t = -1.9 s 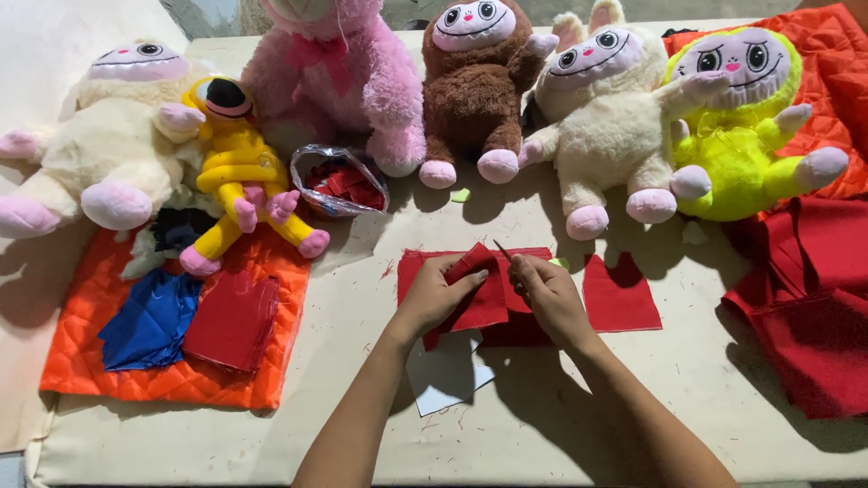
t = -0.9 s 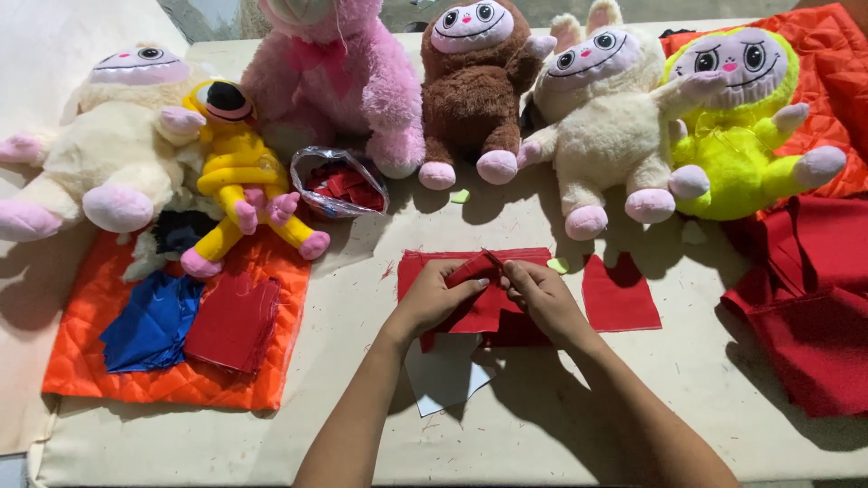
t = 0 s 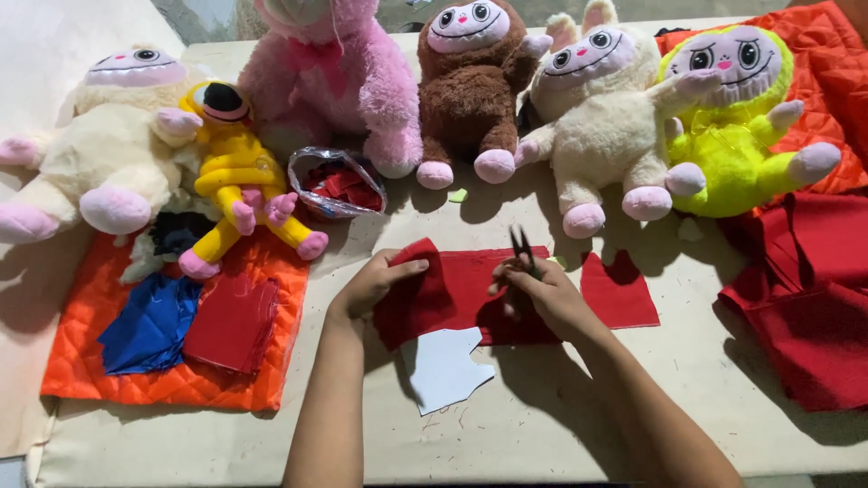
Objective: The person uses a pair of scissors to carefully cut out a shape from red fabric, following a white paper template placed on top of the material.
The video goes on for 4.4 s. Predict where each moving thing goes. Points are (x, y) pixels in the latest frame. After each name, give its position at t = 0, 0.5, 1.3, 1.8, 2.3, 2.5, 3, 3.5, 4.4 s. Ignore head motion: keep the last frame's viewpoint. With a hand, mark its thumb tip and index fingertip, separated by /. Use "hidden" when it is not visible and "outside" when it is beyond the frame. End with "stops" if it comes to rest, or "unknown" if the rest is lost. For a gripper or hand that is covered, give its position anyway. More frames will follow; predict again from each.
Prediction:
small black thread snips: (523, 252) (511, 236) (495, 263) (500, 264) (517, 251) (522, 254) (525, 246) (523, 249) (517, 248)
white paper template: (449, 369) (449, 369) (449, 369) (449, 369) (449, 369) (449, 369) (449, 369) (447, 378) (463, 292)
small red fabric piece: (414, 294) (416, 304) (432, 299) (442, 305) (443, 297) (443, 295) stops
left hand: (435, 263)/(429, 276) (454, 285)/(442, 292) (451, 279)/(451, 271) (457, 281)/(459, 270) (450, 272)/(451, 261) (458, 267)/(453, 245) (462, 357)/(467, 323) (468, 358)/(463, 337) (453, 276)/(431, 253)
right hand: (505, 272)/(498, 277) (484, 228)/(463, 238) (481, 283)/(484, 286) (481, 282)/(484, 284) (504, 272)/(497, 273) (513, 261)/(509, 268) (520, 253)/(517, 251) (521, 255)/(515, 253) (514, 253)/(510, 255)

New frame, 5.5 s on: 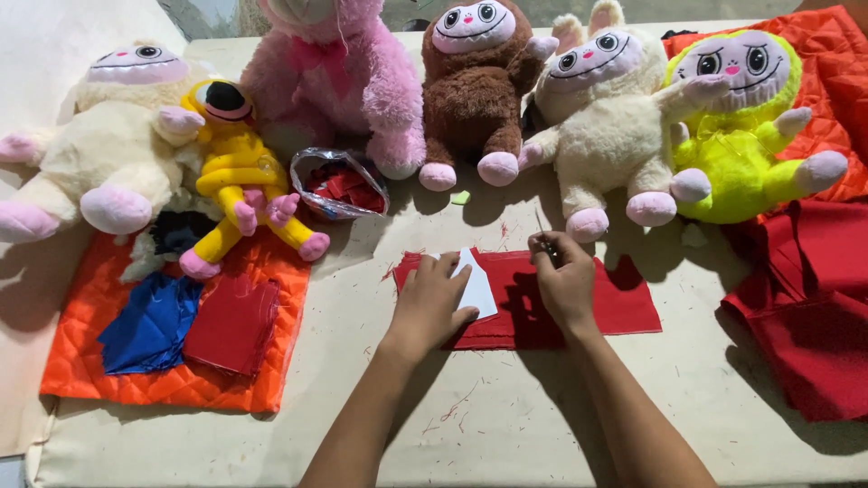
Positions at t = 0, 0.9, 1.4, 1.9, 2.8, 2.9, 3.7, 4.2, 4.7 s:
small black thread snips: (547, 239) (517, 248) (562, 255) (559, 255) (507, 256) (506, 256) (497, 249) (494, 256) (489, 260)
yellow-green tailor's chalk: hidden hidden (554, 265) (556, 265) (497, 264) (493, 263) (484, 264) (482, 269) hidden
right hand: (533, 242)/(532, 239) (518, 258)/(518, 245) (566, 266)/(563, 251) (562, 273)/(562, 252) (505, 271)/(508, 256) (499, 265)/(502, 254) (493, 257)/(492, 251) (489, 263)/(492, 254) (491, 268)/(491, 258)

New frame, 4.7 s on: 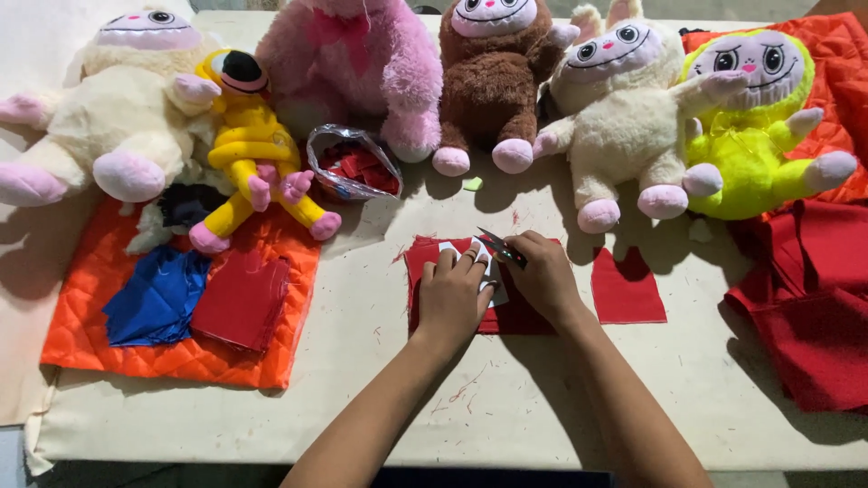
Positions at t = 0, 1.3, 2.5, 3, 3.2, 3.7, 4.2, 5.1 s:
small black thread snips: (500, 247) (484, 231) (504, 231) (519, 225) (529, 220) (522, 225) (468, 230) (451, 232)
yellow-green tailor's chalk: hidden hidden (494, 241) (498, 223) (505, 223) (496, 232) (465, 248) hidden
left hand: (490, 286)/(483, 262) (477, 293)/(480, 273) (490, 285)/(485, 266) (488, 286)/(485, 268) (490, 284)/(494, 266) (491, 284)/(486, 264) (473, 302)/(467, 302) (474, 306)/(455, 293)
right hand: (502, 255)/(503, 245) (483, 241)/(491, 236) (495, 238)/(500, 235) (501, 220)/(505, 216) (512, 219)/(514, 214) (503, 228)/(507, 218) (472, 243)/(467, 232) (462, 245)/(463, 238)

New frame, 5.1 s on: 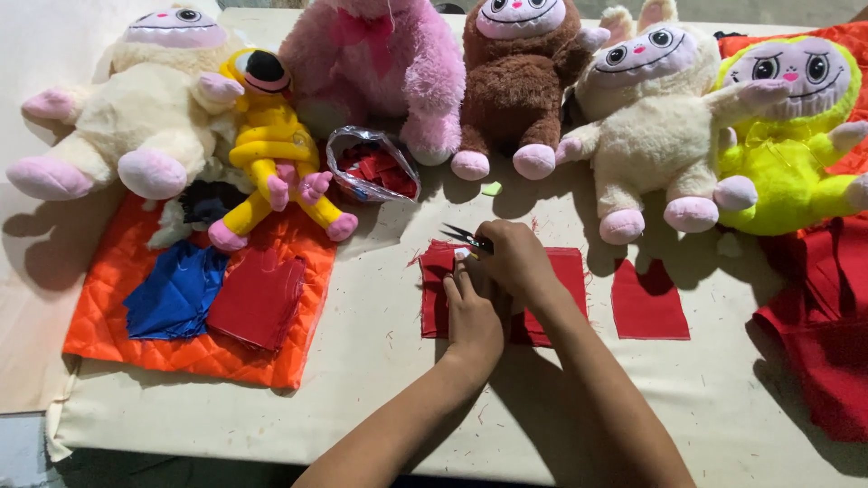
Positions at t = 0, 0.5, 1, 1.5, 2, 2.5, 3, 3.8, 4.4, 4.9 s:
small black thread snips: (468, 237) (466, 233) (468, 244) (465, 249) (463, 244) (484, 225) (471, 244) (485, 238) (467, 251) (463, 252)
left hand: (489, 314)/(469, 300) (489, 314)/(472, 306) (490, 313)/(476, 285) (488, 315)/(482, 273) (488, 318)/(470, 302) (492, 314)/(481, 309) (491, 317)/(477, 312) (498, 312)/(490, 313) (490, 320)/(473, 320) (491, 318)/(476, 323)
right hand: (479, 252)/(480, 244) (472, 249)/(474, 237) (482, 256)/(475, 253) (480, 258)/(469, 256) (483, 256)/(472, 255) (485, 235)/(481, 225) (478, 252)/(473, 250) (497, 245)/(485, 240) (485, 257)/(471, 257) (496, 253)/(480, 258)

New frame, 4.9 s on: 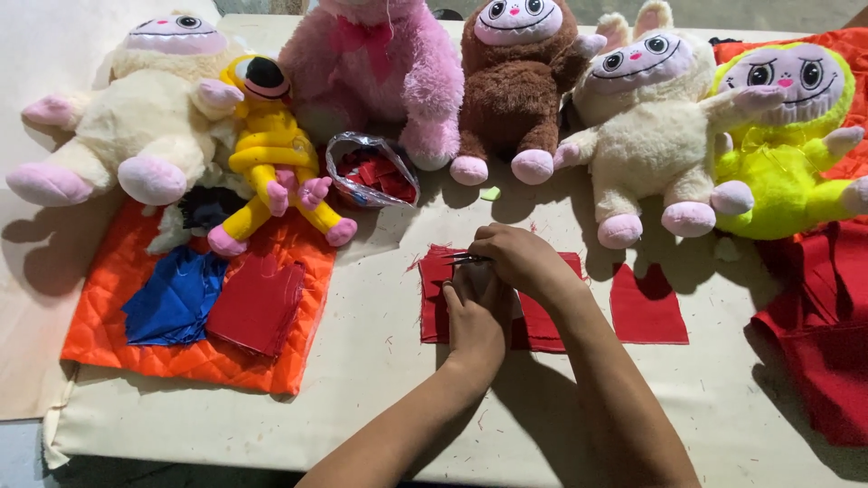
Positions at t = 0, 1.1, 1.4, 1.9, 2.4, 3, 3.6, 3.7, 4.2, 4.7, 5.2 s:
small black thread snips: (462, 258) (583, 190) (570, 201) (458, 266) (441, 278) (437, 263) (438, 278) (438, 281) (451, 251) (442, 273) (438, 298)
left hand: (490, 323)/(476, 328) (500, 310)/(503, 274) (504, 320)/(502, 276) (510, 324)/(497, 297) (509, 329)/(497, 318) (510, 331)/(494, 307) (509, 328)/(497, 304) (510, 329)/(499, 302) (511, 330)/(499, 291) (506, 331)/(495, 312) (507, 321)/(502, 321)
right hand: (495, 258)/(479, 263) (569, 185)/(560, 178) (556, 202)/(544, 192) (472, 268)/(462, 269) (461, 277)/(451, 283) (462, 238)/(452, 262) (465, 257)/(455, 276) (466, 265)/(455, 279) (471, 253)/(456, 252) (467, 265)/(455, 274) (468, 288)/(449, 298)

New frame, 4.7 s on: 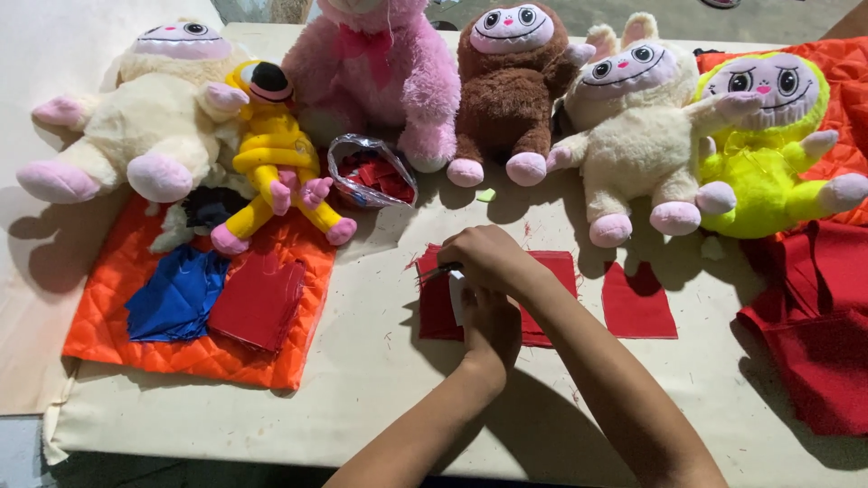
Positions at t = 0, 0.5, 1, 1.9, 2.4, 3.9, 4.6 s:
small black thread snips: (439, 270) (436, 295) (439, 320) (559, 228) (544, 240) (536, 236) (546, 245)
white paper template: (475, 290) (474, 292) (476, 284) (484, 280) (433, 254) (539, 214) (539, 214)
left hand: (502, 326)/(491, 309) (503, 317)/(498, 317) (501, 322)/(495, 314) (506, 300)/(501, 272) (436, 267)/(411, 237) (491, 257)/(467, 249) (482, 276)/(472, 264)
right hand: (464, 262)/(453, 271) (465, 284)/(447, 294) (462, 312)/(446, 313) (550, 229)/(551, 213) (543, 239)/(543, 227) (538, 238)/(544, 230) (544, 250)/(545, 235)

